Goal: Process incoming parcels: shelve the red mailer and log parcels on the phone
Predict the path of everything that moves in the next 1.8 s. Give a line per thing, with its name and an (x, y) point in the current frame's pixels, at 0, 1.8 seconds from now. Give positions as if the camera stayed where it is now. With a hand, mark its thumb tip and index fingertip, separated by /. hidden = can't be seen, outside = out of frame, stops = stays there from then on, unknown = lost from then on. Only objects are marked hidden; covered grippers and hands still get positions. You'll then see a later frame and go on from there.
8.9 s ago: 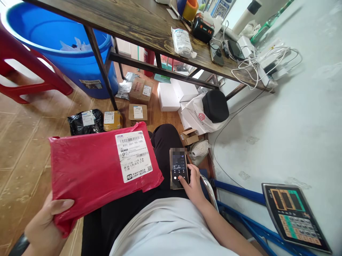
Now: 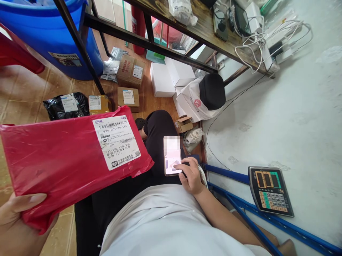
right hand: (180, 174)/(174, 166) (175, 167)/(180, 152)

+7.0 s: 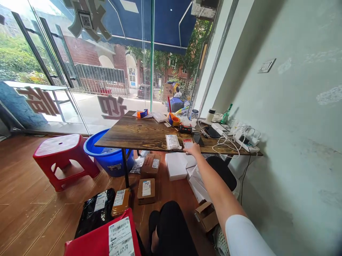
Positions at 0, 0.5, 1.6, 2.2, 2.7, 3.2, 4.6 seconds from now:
red plastic mailer: hidden (134, 144) (151, 136) stops
smartphone with lit screen: (188, 144) (191, 144) (186, 196) (184, 209) (181, 208) (180, 208) (193, 197)
right hand: (184, 150)/(191, 145) (187, 150)/(195, 144) (185, 204)/(190, 186) (184, 210)/(183, 201) (189, 214)/(181, 203) (189, 213)/(180, 203) (201, 196)/(193, 191)

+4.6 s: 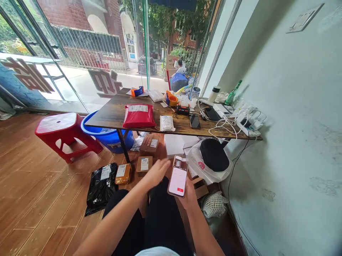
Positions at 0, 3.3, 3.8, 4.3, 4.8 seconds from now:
smartphone with lit screen: (178, 177) (148, 194) (148, 194) (152, 191) (158, 188)
small white parcel: (167, 123) hidden hidden hidden (143, 156)
right hand: (186, 177)/(179, 172) (145, 231)/(152, 181) (146, 231)/(151, 181) (158, 220)/(156, 179) (162, 211)/(161, 177)

